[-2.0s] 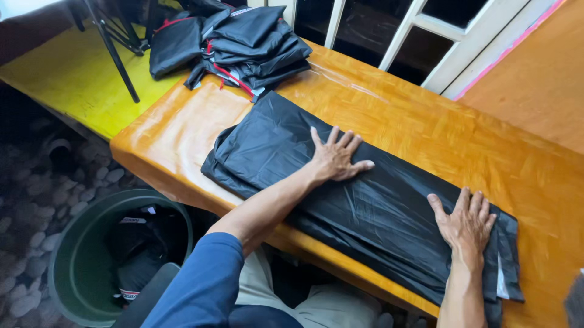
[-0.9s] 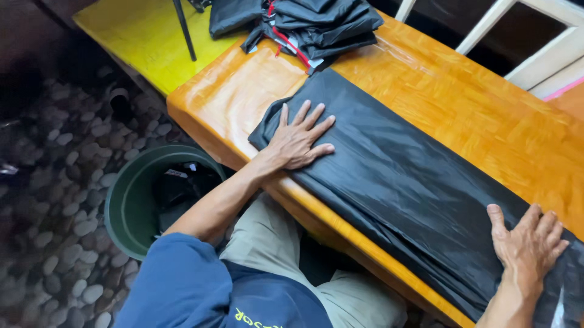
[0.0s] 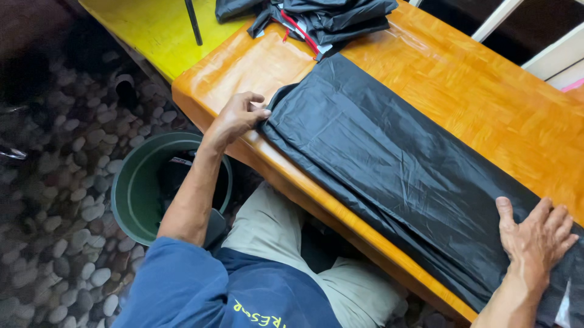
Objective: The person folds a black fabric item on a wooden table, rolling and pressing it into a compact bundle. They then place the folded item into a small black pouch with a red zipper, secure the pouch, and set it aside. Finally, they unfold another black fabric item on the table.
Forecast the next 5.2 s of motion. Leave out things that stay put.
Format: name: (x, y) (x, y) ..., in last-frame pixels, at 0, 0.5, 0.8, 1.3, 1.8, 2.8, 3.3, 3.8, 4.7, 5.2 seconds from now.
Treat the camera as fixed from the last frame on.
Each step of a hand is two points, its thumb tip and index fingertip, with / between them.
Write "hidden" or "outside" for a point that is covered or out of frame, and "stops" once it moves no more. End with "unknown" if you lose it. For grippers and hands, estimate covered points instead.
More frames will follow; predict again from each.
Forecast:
black fabric garment: (415, 180) (417, 179) (420, 177) (418, 178) (418, 178) (417, 176) (412, 174) (415, 182) (396, 200) (395, 199)
left hand: (269, 112)/(265, 100) (270, 119)/(257, 110) (256, 121)/(246, 103) (403, 203)/(403, 166) (312, 126)/(296, 96) (413, 193)/(415, 186) (407, 202)/(408, 201) (403, 236)/(418, 203) (385, 229)/(385, 219) (384, 219)/(386, 201)
right hand: (502, 200)/(550, 202) (503, 198)/(551, 202) (506, 201)/(555, 202) (508, 201)/(557, 202) (514, 206)/(568, 208) (529, 209)/outside (451, 156)/(466, 133) (447, 174)/(456, 167) (414, 234)/(408, 223) (406, 238)/(403, 221)

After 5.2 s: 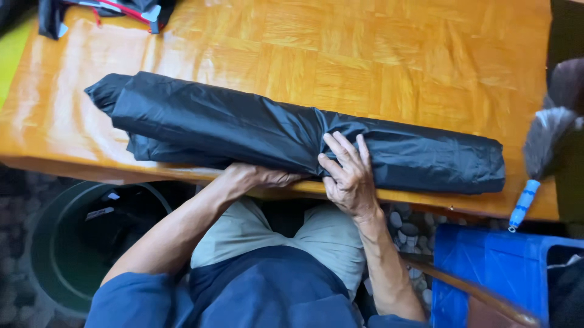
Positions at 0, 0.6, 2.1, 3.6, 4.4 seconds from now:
left hand: (304, 163)/(300, 143) (182, 146)/(180, 124) (331, 190)/(350, 133) (314, 166)/(344, 141) (321, 165)/(341, 139)
right hand: (329, 170)/(318, 157) (303, 177)/(305, 146) (334, 218)/(351, 199) (312, 197)/(332, 168) (357, 174)/(353, 171)

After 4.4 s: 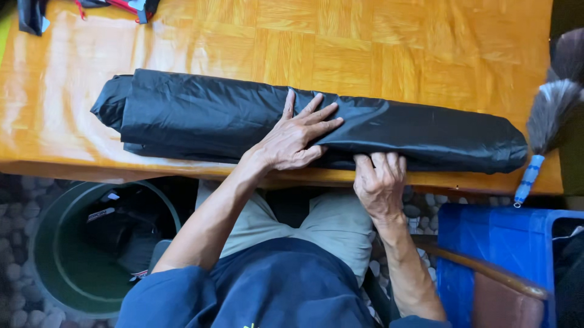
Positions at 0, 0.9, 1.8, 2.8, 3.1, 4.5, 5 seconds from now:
black fabric garment: (308, 126) (306, 129) (297, 134) (295, 133) (282, 132) (312, 129) (294, 112)
left hand: (323, 150)/(342, 123) (321, 138)/(342, 123) (338, 156)/(354, 139) (333, 161)/(351, 139) (332, 157)/(340, 130) (248, 104)/(181, 71) (230, 88)/(162, 52)
right hand: (360, 157)/(356, 155) (319, 178)/(334, 146) (409, 153)/(424, 147) (371, 125)/(399, 93) (375, 124)/(407, 89) (383, 132)/(415, 98) (365, 116)/(400, 83)

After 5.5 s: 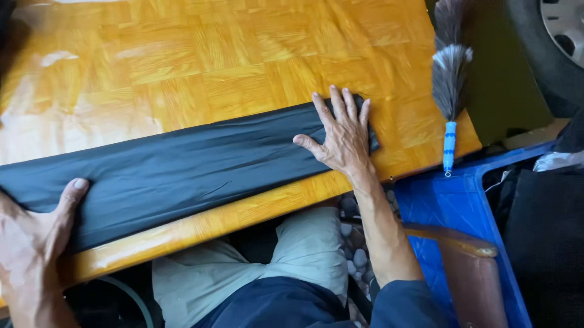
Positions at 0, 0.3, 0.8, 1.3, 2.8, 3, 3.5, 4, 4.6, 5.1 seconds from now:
black fabric garment: (187, 169) (187, 173) (200, 169) (185, 175) (175, 180) (177, 172) (147, 185) (140, 184) (130, 186) (129, 188)
left hand: (81, 180)/(0, 180) (71, 182)/outside outside (301, 169)/(302, 123) (305, 164)/(315, 129) (306, 167)/(313, 127) (306, 174)/(301, 126) (287, 123)/(292, 102) (264, 110)/(269, 74) (233, 86)/(227, 61)
right hand: (296, 139)/(315, 94) (301, 138)/(321, 95) (298, 144)/(318, 99) (303, 141)/(320, 96) (315, 122)/(332, 124) (312, 127)/(339, 123) (314, 150)/(321, 122) (310, 178)/(290, 137) (261, 138)/(267, 102) (250, 139)/(252, 115)

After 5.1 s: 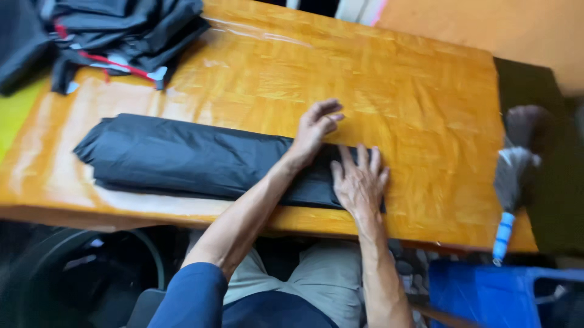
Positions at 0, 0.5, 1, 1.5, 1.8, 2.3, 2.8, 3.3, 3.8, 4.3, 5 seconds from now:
black fabric garment: (233, 164) (259, 169) (291, 173) (286, 173) (286, 170) (283, 170) (276, 171) (279, 170) (274, 171) (270, 170) (269, 171)
left hand: (337, 120)/(340, 101) (219, 155)/(191, 116) (266, 167)/(238, 126) (366, 207)/(388, 172) (367, 206)/(389, 174) (367, 203)/(390, 174) (366, 202)/(388, 179) (365, 202)/(388, 179) (365, 203)/(394, 170) (366, 203)/(384, 179) (375, 200)/(367, 189)
right hand: (336, 163)/(343, 146) (340, 167)/(348, 150) (381, 174)/(389, 157) (386, 176)/(391, 154) (390, 179)/(397, 149) (389, 179)/(395, 170) (420, 199)/(440, 195) (413, 181)/(418, 187) (389, 197)/(407, 193) (390, 201)/(403, 197) (389, 199)/(397, 193)

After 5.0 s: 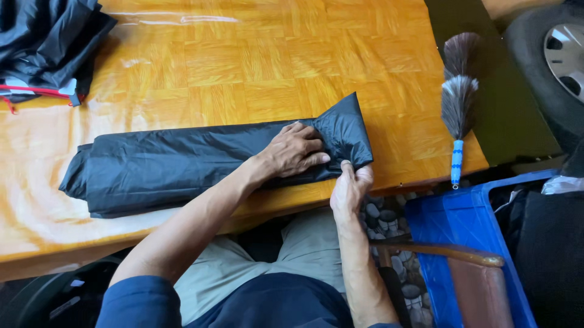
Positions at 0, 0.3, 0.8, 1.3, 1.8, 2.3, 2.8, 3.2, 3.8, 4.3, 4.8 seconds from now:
black fabric garment: (217, 164) (213, 165) (193, 168) (193, 168) (196, 167) (197, 166) (199, 166) (204, 156) (200, 167) (201, 165) (205, 163)
left hand: (327, 161)/(319, 152) (327, 170)/(319, 149) (294, 130)/(300, 128) (289, 124)/(288, 104) (285, 128)/(292, 108) (269, 114)/(264, 93) (262, 161)/(255, 133) (268, 157)/(262, 127) (279, 179)/(271, 144) stops
right hand: (341, 157)/(347, 149) (340, 158)/(343, 149) (325, 173)/(314, 143) (316, 177)/(291, 157) (306, 138)/(305, 116) (282, 147)/(288, 119) (275, 147)/(276, 121) (274, 139)/(275, 112) (274, 147)/(269, 117) (302, 131)/(301, 118) (274, 137)/(275, 116)

